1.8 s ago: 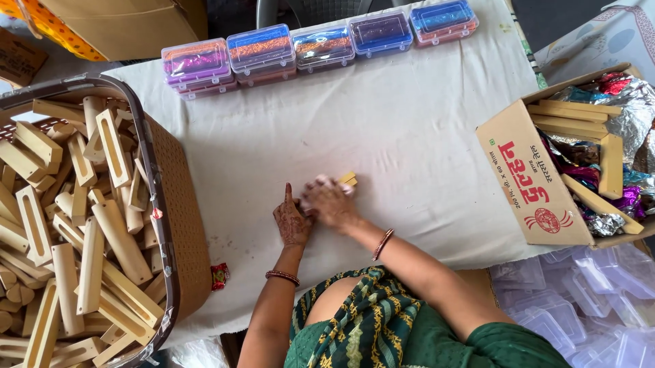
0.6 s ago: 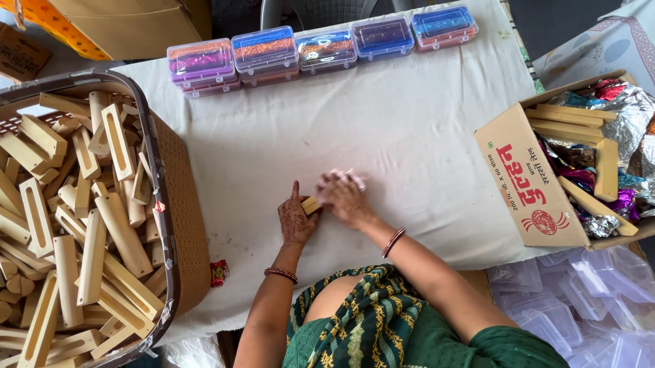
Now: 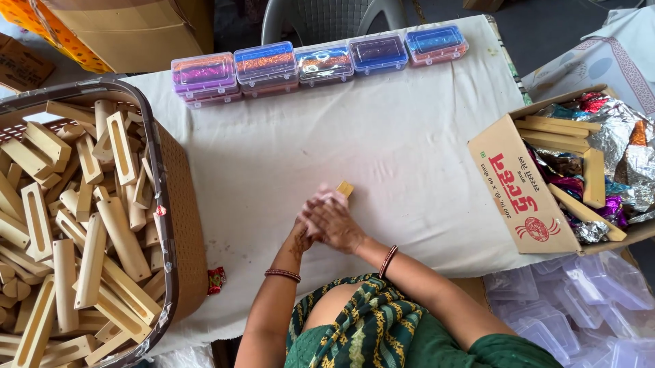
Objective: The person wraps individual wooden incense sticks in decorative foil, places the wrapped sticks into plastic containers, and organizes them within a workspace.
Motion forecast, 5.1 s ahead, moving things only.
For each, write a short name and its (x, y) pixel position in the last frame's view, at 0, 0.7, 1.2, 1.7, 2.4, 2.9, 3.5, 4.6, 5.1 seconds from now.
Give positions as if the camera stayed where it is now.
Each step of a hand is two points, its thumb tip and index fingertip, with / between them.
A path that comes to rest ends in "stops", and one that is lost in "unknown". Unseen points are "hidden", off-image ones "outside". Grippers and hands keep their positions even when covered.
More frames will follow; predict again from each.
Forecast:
small pale pink cloth: (322, 202) (340, 190) (327, 206) (318, 218) (338, 200) (328, 181) (343, 169) (336, 180) (318, 201)
left hand: (317, 200)/(327, 200) (317, 204)/(330, 204) (323, 204)/(331, 201) (313, 201)/(329, 202) (321, 201)/(331, 201) (317, 202)/(334, 204) (312, 199)/(328, 202) (323, 213)/(308, 195) (313, 219)/(303, 202)
right hand: (312, 235)/(302, 212) (327, 221)/(321, 197) (315, 219)/(316, 207) (313, 217)/(312, 206) (313, 213)/(303, 201) (326, 191)/(324, 187) (337, 180)/(336, 172) (333, 194)/(336, 173) (308, 218)/(304, 190)

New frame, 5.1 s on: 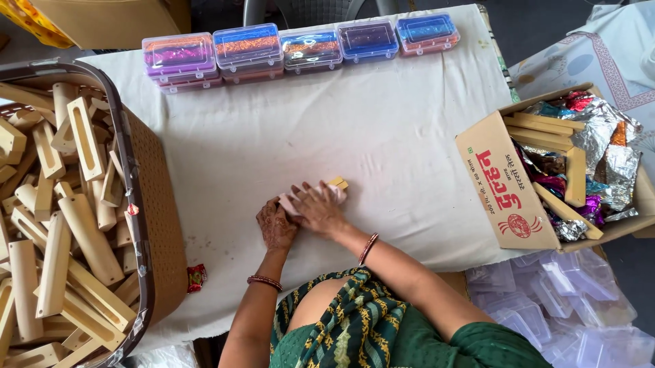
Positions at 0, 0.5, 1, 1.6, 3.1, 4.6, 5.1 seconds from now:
small pale pink cloth: (304, 200) (295, 189) (338, 168) (322, 170) (341, 178) (331, 174) (326, 179)
left hand: (298, 218)/(287, 201) (299, 217)/(291, 200) (305, 218)/(291, 204) (304, 216)/(289, 202) (322, 213)/(318, 193) (304, 205)/(316, 203) (303, 205)/(315, 203)
right hand: (293, 218)/(289, 189) (298, 192)/(292, 179) (331, 171)/(334, 162) (328, 178)/(328, 166) (340, 183)/(346, 170) (326, 181)/(330, 173) (319, 192)/(319, 174)

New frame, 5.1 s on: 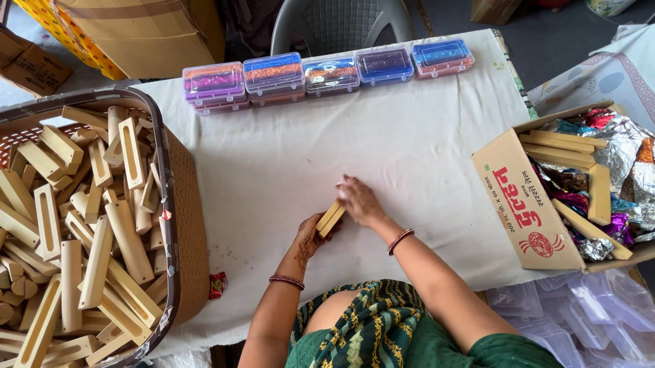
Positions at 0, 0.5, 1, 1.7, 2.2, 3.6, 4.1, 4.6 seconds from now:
small pale pink cloth: (343, 189) (337, 192) (331, 193) (331, 202) (326, 199) (362, 186) (337, 196) (325, 207)
left hand: (320, 214)/(332, 212) (320, 209)/(330, 211) (324, 220)/(323, 199) (315, 227)/(304, 209) (313, 227)/(304, 209) (336, 223)/(331, 195) (318, 205)/(330, 206) (309, 199)/(328, 204)
right hand: (336, 201)/(336, 184) (328, 217)/(323, 194) (324, 202)/(317, 187) (326, 223)/(320, 193) (313, 219)/(305, 204) (347, 211)/(346, 186) (323, 234)/(319, 199) (311, 244)/(303, 216)

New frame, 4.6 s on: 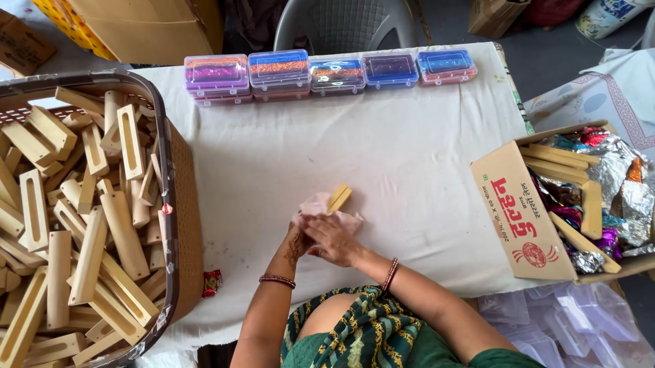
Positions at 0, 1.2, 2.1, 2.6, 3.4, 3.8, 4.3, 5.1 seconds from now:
small pale pink cloth: (323, 211) (327, 188) (331, 205) (322, 201) (327, 196) (348, 181) (346, 189) (353, 188)
left hand: (308, 203)/(326, 208) (328, 220)/(324, 202) (317, 230)/(310, 214) (313, 235)/(308, 214) (319, 212)/(330, 209) stops
right hand: (309, 248)/(302, 219) (334, 198)/(328, 187) (337, 216)/(331, 198) (311, 225)/(308, 209) (324, 224)/(325, 211) (344, 197)/(346, 187) (331, 210)/(333, 188) (349, 192)/(352, 179)

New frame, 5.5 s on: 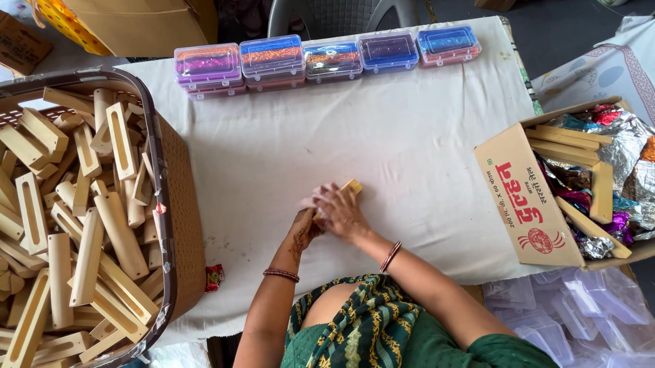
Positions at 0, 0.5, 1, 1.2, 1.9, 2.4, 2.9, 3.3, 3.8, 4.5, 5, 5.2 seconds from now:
pair of wooden sticks: (338, 202) (338, 204) (337, 203) (336, 200) (328, 197) (332, 197) (328, 199) (328, 199) (331, 194) (344, 189) (341, 193) (341, 197)
small pale pink cloth: (320, 198) (309, 205) (345, 173) (308, 185) (321, 191) (313, 193) (321, 186) (338, 183) (314, 195) (346, 189) (338, 181) (341, 186)
left hand: (312, 198)/(326, 201) (316, 200)/(328, 206) (324, 210)/(321, 201) (322, 217)/(312, 192) (311, 220)/(303, 203) (310, 220)/(301, 202) (317, 216)/(304, 203) (317, 217)/(304, 203) (310, 220)/(302, 201) (340, 210)/(327, 185) (335, 214)/(328, 189) (334, 216)/(322, 185)
right hand: (319, 220)/(312, 196) (313, 222)/(308, 208) (353, 182)/(350, 173) (318, 203)/(317, 188) (322, 213)/(315, 187) (304, 215)/(302, 201) (318, 195)/(318, 180) (332, 196)/(327, 181) (315, 214)/(304, 194) (357, 191)/(356, 177) (345, 189)/(345, 180) (340, 205)/(337, 183)

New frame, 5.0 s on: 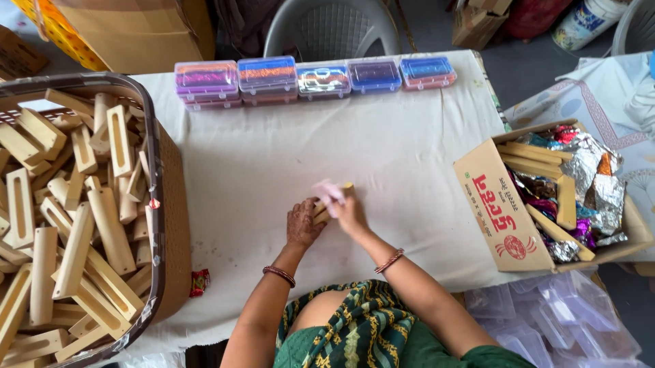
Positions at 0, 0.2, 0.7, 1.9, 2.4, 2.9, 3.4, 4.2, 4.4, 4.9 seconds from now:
pair of wooden sticks: (332, 204) (331, 208) (327, 211) (308, 189) (327, 209) (325, 209) (330, 208) (328, 207) (340, 202) (336, 198)
small pale pink cloth: (329, 192) (332, 198) (329, 208) (318, 204) (317, 201) (338, 189) (346, 196) (349, 183) (337, 198) (318, 211)
left hand: (326, 225)/(318, 201) (325, 226)/(314, 196) (325, 219)/(322, 200) (311, 191)/(296, 176) (316, 223)/(309, 207) (314, 224)/(303, 206) (319, 225)/(309, 205) (320, 209)/(330, 205) (322, 203)/(335, 203) (321, 201)/(332, 199)
right hand: (335, 199)/(335, 191) (331, 216)/(327, 194) (332, 224)/(327, 209) (320, 204)/(319, 187) (326, 214)/(317, 205) (337, 196)/(337, 188) (357, 211)/(349, 190) (352, 187)/(353, 179) (318, 224)/(317, 205) (317, 223)/(314, 206)

